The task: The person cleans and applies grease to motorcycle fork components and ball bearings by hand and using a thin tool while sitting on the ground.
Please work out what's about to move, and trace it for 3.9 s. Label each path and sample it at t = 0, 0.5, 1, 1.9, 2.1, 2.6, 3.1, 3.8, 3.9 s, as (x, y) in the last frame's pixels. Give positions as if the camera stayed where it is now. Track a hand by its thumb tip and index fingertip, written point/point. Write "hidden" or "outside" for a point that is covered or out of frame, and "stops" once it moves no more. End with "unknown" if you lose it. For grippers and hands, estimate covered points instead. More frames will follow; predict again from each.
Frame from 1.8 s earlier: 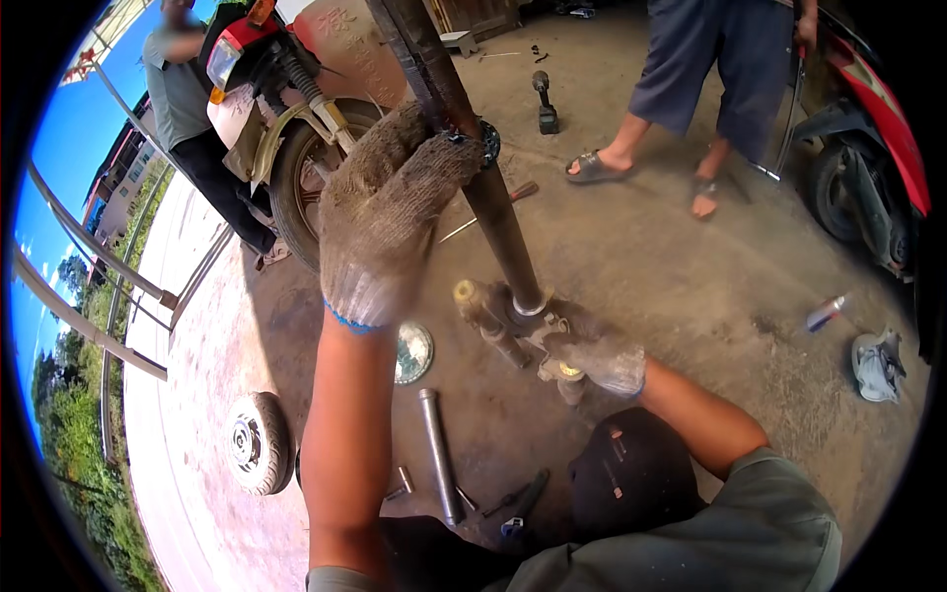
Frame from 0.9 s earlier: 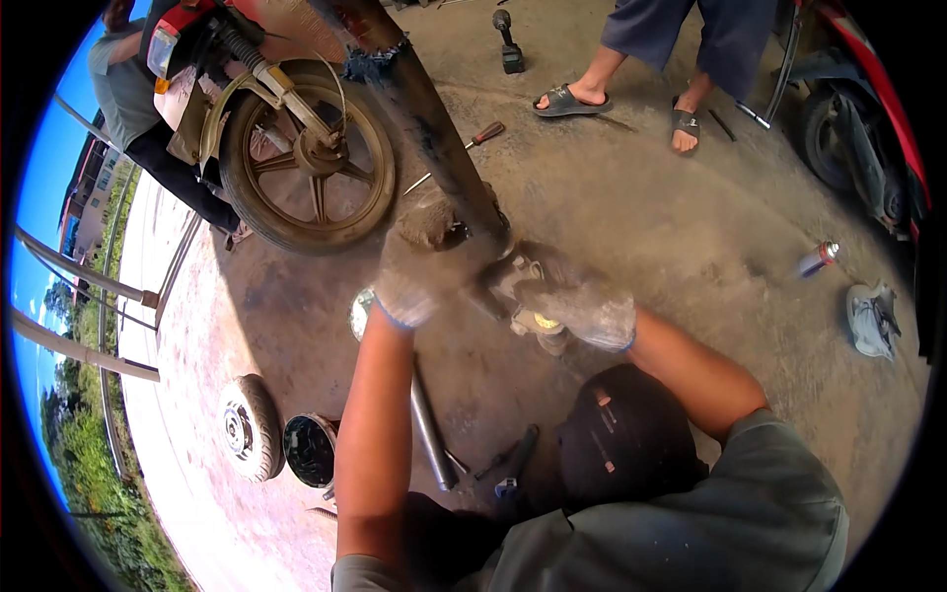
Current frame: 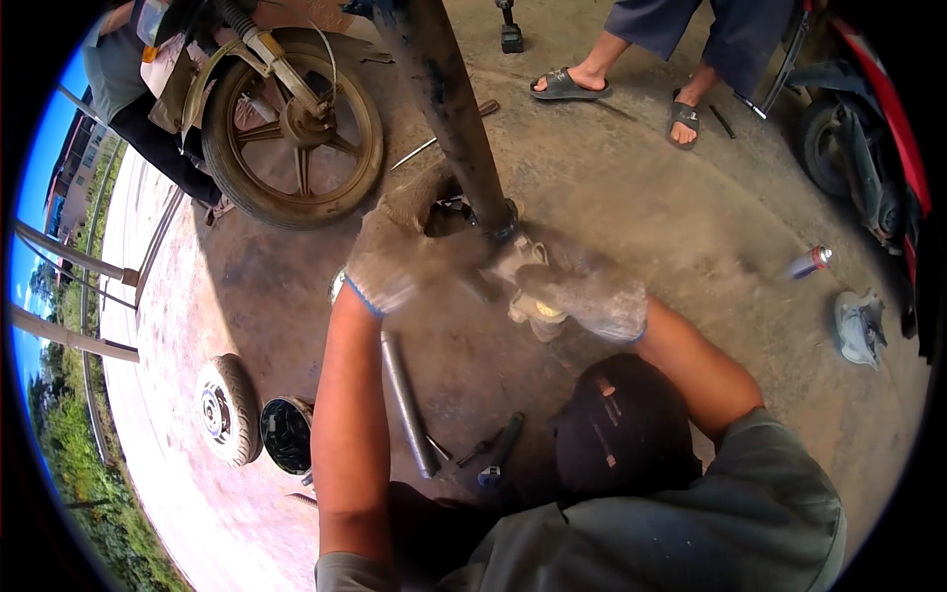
motorcycle front fork with steering stem: (488, 210) (496, 210) (494, 207) (503, 204) (509, 201) (543, 192) (594, 171) (628, 174) (626, 179)
greased ball bearing ring: (500, 223) (505, 223) (500, 223) (506, 223) (510, 219) (544, 193) hidden hidden hidden
left hand: (489, 240)/(475, 195) (481, 234)/(476, 197) (466, 227)/(471, 188) (453, 217)/(468, 179) (451, 205)/(461, 169) (243, 317)/(245, 305) (307, 443)/(306, 440) (319, 422)/(325, 421) (319, 422)/(324, 420)
right hand: (518, 273)/(501, 239) (519, 272)/(504, 236) (529, 271)/(535, 201) (568, 255)/(576, 177) (568, 262)/(590, 172) (580, 271)/(579, 247) (647, 203)/(651, 193) (645, 215)/(660, 211) (642, 213)/(658, 212)

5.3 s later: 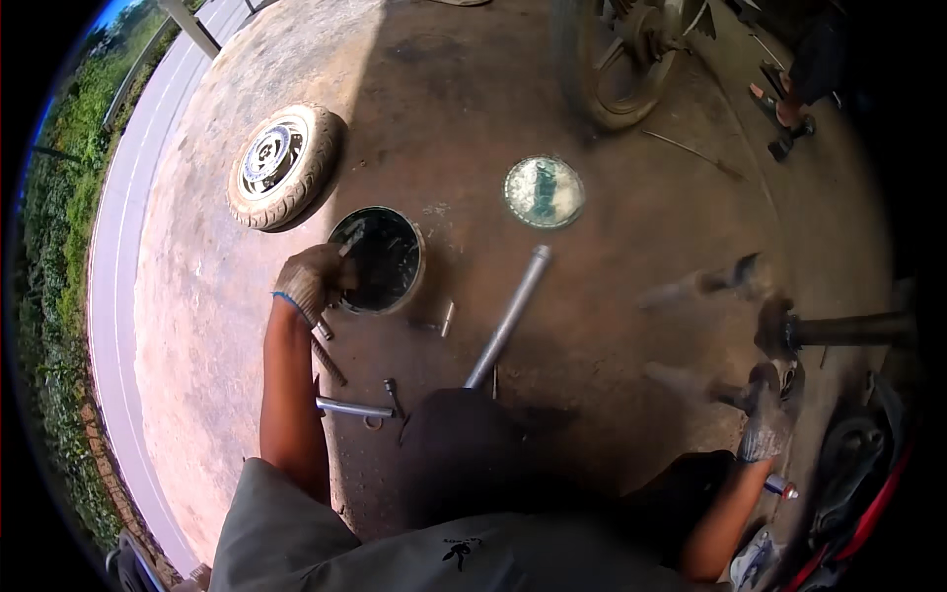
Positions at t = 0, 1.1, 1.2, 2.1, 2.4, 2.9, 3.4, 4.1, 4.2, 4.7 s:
motorcycle front fork with steering stem: (792, 330) (782, 313) (783, 315) (782, 314) (779, 314) (784, 319) (782, 320) (782, 315) (780, 315) (789, 321)
greased ball bearing ring: (789, 330) (770, 323) (771, 325) (770, 325) (768, 325) (772, 326) (771, 326) (770, 324) (768, 323) (778, 331)
thin grease applicator tool: hidden (777, 312) (774, 315) (802, 306) (790, 310) (787, 305) (782, 311) (773, 342) (780, 340) (781, 378)
left hand: (339, 251)/(351, 253) (726, 346)/(764, 313) (726, 356)/(765, 321) (769, 341)/(775, 322) (754, 324)/(783, 312) (736, 315)/(767, 302) (746, 305)/(775, 294) (738, 394)/(759, 370) (738, 381)/(773, 352) (743, 389)/(747, 357)
right hand: (767, 364)/(783, 349) (762, 361)/(767, 337) (761, 364)/(770, 334) (763, 367)/(770, 337) (759, 368)/(769, 338) (764, 369)/(770, 340) (760, 367)/(764, 346) (763, 370)/(765, 352) (762, 369)/(763, 353) (766, 382)/(797, 357)

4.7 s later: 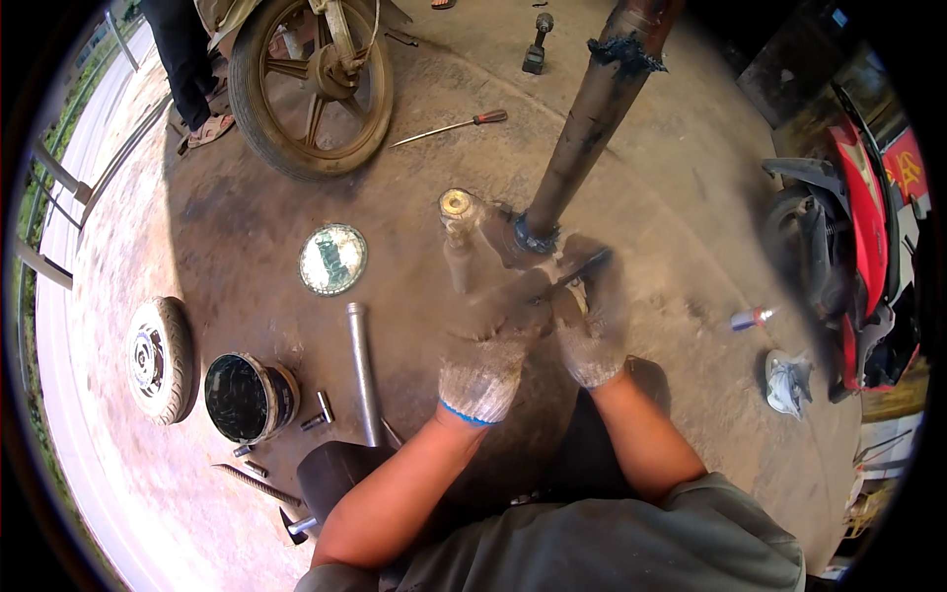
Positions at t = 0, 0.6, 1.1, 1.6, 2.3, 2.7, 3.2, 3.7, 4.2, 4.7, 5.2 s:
motorcycle front fork with steering stem: (542, 218) (531, 222) (506, 224) (512, 226) stops
thin grease applicator tool: (577, 272) (603, 262) (545, 215) (546, 237) (535, 250) (537, 231) (552, 246) (550, 248) (555, 249) (556, 233) (562, 234)
left hand: (531, 314)/(523, 281) (562, 326)/(558, 285) (546, 342)/(566, 305) (546, 337)/(569, 303) (556, 339)/(571, 300) (557, 336)/(573, 298) (553, 336)/(570, 298) (560, 337)/(575, 297) (557, 340)/(575, 300) (555, 339)/(572, 300) (553, 341)/(568, 302)
right hand: (564, 287)/(581, 240) (576, 292)/(579, 256) (566, 244)/(566, 218) (565, 272)/(565, 242) (556, 249)/(542, 248) (556, 246)/(544, 229) (573, 262)/(564, 240) (560, 259)/(550, 240) (578, 254)/(567, 236) (578, 242)/(565, 229) (586, 236)/(576, 224)

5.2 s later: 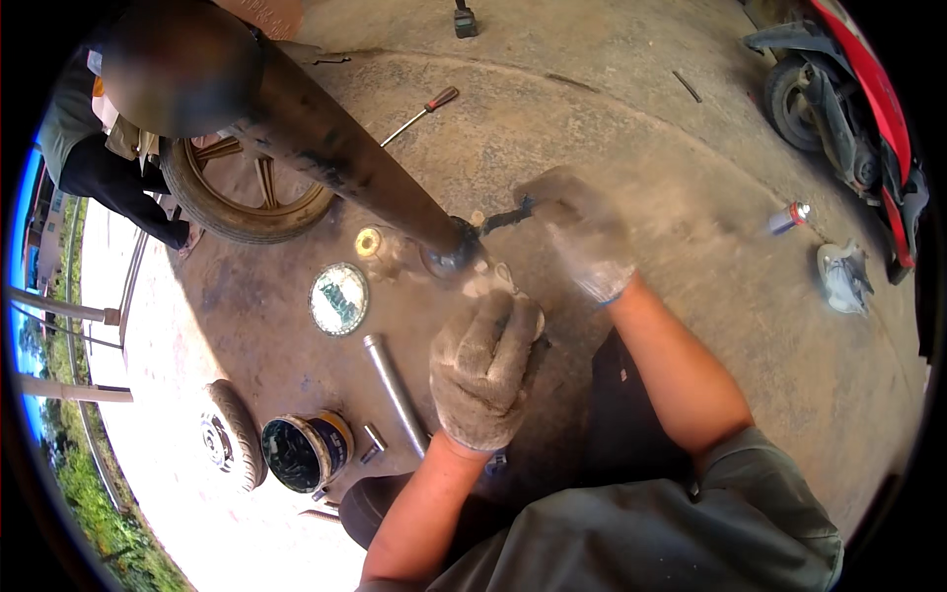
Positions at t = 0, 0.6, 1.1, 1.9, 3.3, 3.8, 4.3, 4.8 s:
motorcycle front fork with steering stem: (441, 237) (441, 235) (439, 236) (464, 226) stops
thin grease applicator tool: (509, 218) (504, 227) (511, 221) (523, 239) (498, 255) (479, 267) (521, 248) (525, 228)
right hand: (538, 209)/(522, 199) (541, 220)/(523, 208) (529, 213)/(512, 201) (555, 240)/(544, 233) (547, 277)/(505, 260) (526, 297)/(490, 275) (556, 261)/(539, 247) (566, 227)/(548, 215)

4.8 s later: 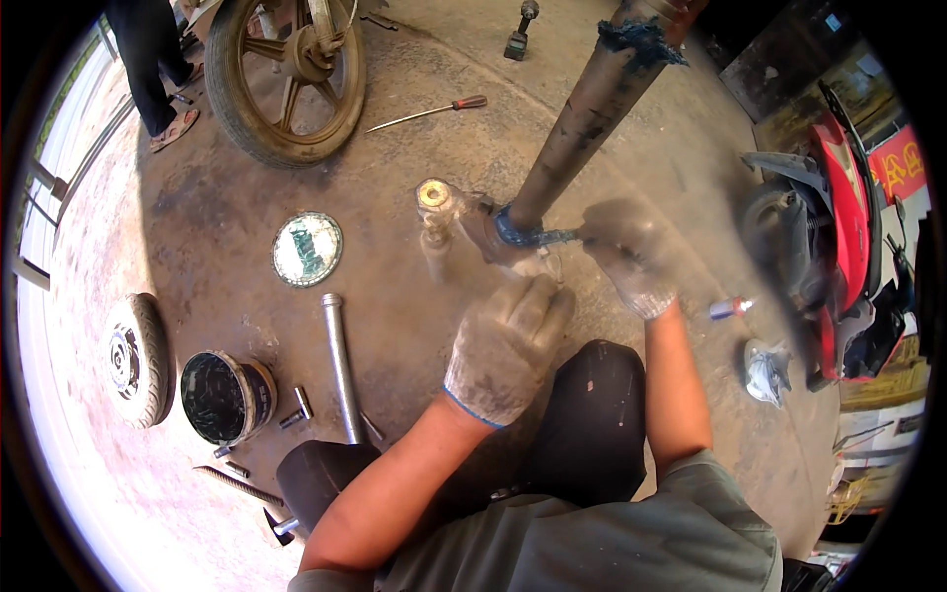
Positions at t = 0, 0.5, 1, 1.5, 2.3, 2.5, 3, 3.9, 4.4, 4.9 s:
thin grease applicator tool: (562, 235) (550, 245) (572, 238) (559, 235) (552, 237) (571, 221) (546, 240) (542, 239) (554, 241) (548, 245)
right hand: (594, 246)/(589, 231) (564, 257)/(562, 233) (603, 248)/(594, 226) (589, 250)/(585, 231) (574, 242)/(571, 228) (599, 228)/(595, 217) (576, 248)/(567, 232) (565, 244)/(552, 228) (589, 248)/(586, 227) (579, 267)/(571, 242)

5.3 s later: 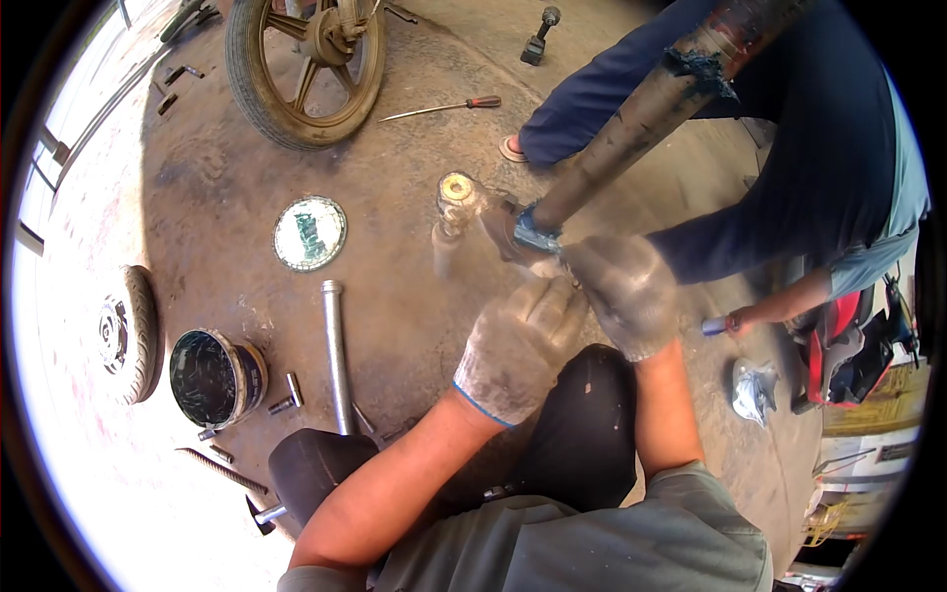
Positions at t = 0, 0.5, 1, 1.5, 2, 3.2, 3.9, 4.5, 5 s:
motorcycle front fork with steering stem: (546, 213) (545, 215) (545, 213) (549, 214) (546, 216) (542, 216) (534, 211) (750, 115) (795, 50)
greased ball bearing ring: (536, 228) (536, 228) (535, 227) (539, 228) (536, 230) (535, 233) (530, 233) (771, 177) hidden
thin grease applicator tool: (559, 252) (600, 241) (596, 240) (592, 239) (587, 238) (567, 240) (576, 225) (609, 196) (831, 257)
left hand: (564, 327)/(573, 298) (563, 328)/(574, 300) (563, 326)/(570, 304) (564, 328)/(575, 299) (561, 334)/(579, 296) (558, 329)/(575, 302) (552, 337)/(576, 300) outside (766, 21)/outside
right hand: (587, 277)/(574, 250) (628, 264)/(633, 242) (590, 213)/(585, 199) (591, 232)/(579, 223) (614, 267)/(610, 247) (585, 262)/(586, 240) (591, 262)/(583, 235) (613, 232)/(603, 203) (824, 268)/(815, 244)

